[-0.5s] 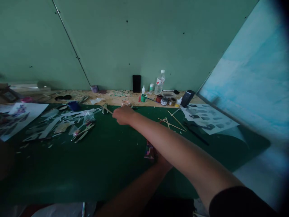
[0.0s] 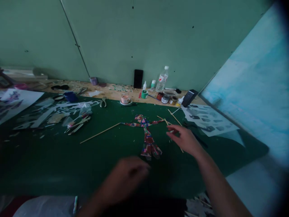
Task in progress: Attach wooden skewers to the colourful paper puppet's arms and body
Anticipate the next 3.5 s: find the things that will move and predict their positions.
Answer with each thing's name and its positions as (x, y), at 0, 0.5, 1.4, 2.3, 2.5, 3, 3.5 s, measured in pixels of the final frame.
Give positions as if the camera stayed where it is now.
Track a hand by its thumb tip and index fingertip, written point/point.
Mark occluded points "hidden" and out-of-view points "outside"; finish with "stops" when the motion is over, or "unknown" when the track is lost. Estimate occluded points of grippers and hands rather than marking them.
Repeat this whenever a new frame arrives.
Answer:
colourful paper puppet with arm rods: (147, 136) (138, 132) (131, 127) stops
left hand: (142, 165)/(144, 162) (98, 136)/(95, 144) (102, 136)/(99, 134) (105, 141)/(99, 137) (102, 141)/(95, 137) (109, 159)/(101, 150) outside
right hand: (166, 134)/(165, 130) (172, 140)/(174, 145) (169, 130)/(171, 128) (171, 147)/(169, 141) (171, 138)/(172, 135) (179, 140)/(177, 135) (172, 139)/(172, 138)

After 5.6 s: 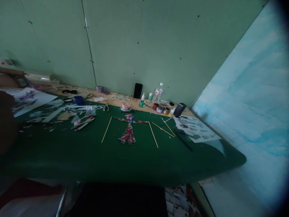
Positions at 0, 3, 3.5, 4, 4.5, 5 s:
loose wooden skewer: (168, 127) (165, 135) (165, 136) (163, 135) stops

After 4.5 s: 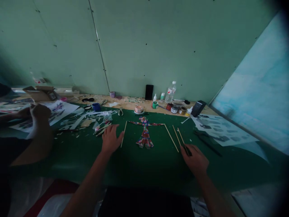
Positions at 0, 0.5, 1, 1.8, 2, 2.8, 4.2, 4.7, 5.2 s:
left hand: (122, 132)/(119, 126) (121, 131)/(116, 126) (124, 133)/(124, 132) (106, 133)/(107, 132) (107, 126)/(105, 125) (106, 121)/(104, 121) (134, 143)/(135, 141) stops

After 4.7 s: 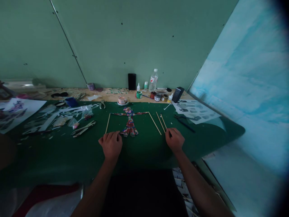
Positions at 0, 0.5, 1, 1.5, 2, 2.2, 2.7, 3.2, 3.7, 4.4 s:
silver hole punch: (84, 128) (84, 128) (84, 128) (84, 128) (83, 125) (95, 141) (133, 147) (132, 149) (129, 148) (142, 147)
left hand: (118, 135)/(119, 132) (119, 135)/(120, 133) (119, 135)/(120, 132) (100, 131)/(98, 126) (88, 129)/(87, 130) (92, 135)/(99, 137) (126, 142)/(140, 150) (124, 145)/(132, 162) (118, 141)/(132, 146) (138, 147)/(143, 147)
right hand: (168, 131)/(167, 130) (168, 131)/(166, 130) (168, 131)/(167, 130) (168, 131)/(167, 130) (169, 131)/(168, 130) (163, 134)/(161, 133) (134, 158)/(135, 148) (128, 164)/(129, 155) (131, 160)/(127, 155) (136, 154)/(135, 153)

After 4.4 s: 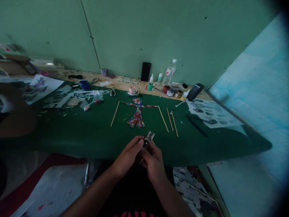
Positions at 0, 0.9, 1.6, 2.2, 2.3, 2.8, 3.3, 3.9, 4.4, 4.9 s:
silver hole punch: (147, 140) (151, 138) (134, 135) (119, 130) (118, 130) (115, 129) (118, 130) (152, 126) (157, 125) (163, 125)
dark blue-handled pliers: (196, 123) (196, 123) (196, 123) (193, 118) (192, 118) (196, 114) (139, 130) (140, 126) (136, 134) (139, 140)
left hand: (143, 139)/(148, 140) (143, 142)/(147, 140) (134, 133)/(138, 142) (124, 128)/(127, 132) (123, 128)/(126, 132) (121, 127)/(124, 127) (124, 134)/(131, 125) (138, 128)/(139, 120) (139, 143)/(148, 140) (130, 133)/(143, 128)
right hand: (141, 146)/(140, 145) (146, 145)/(144, 144) (185, 128)/(187, 124) (194, 122)/(195, 122) (193, 121)/(195, 121) (191, 119)/(195, 118) (147, 130)/(146, 128) (150, 132)/(144, 138) (155, 132)/(148, 141) (164, 131)/(157, 128)

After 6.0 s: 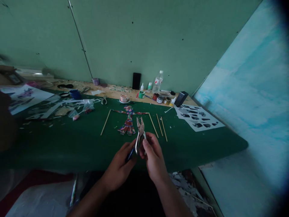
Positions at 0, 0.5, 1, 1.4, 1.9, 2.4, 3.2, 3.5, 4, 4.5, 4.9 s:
silver hole punch: (141, 133) (146, 132) (152, 130) (150, 133) (146, 134) (149, 135) (151, 136) (149, 136) (147, 136) stops
dark blue-handled pliers: (132, 153) (133, 153) (134, 155) (133, 154) (132, 155) (134, 157) stops
left hand: (137, 155)/(144, 143) (134, 158)/(142, 142) (132, 164)/(143, 146) (133, 163)/(143, 146) (132, 163)/(142, 145) (133, 164)/(141, 148) (132, 166)/(142, 145) (132, 166)/(143, 146) (132, 166)/(143, 154) (134, 166)/(141, 149) (134, 166)/(140, 147)
right hand: (144, 139)/(142, 136) (146, 142)/(147, 138) (150, 141)/(154, 135) (145, 143)/(148, 139) (144, 145)/(146, 140) (145, 147)/(147, 141) (146, 148)/(149, 143) (145, 148)/(148, 143) (146, 148)/(147, 143) stops

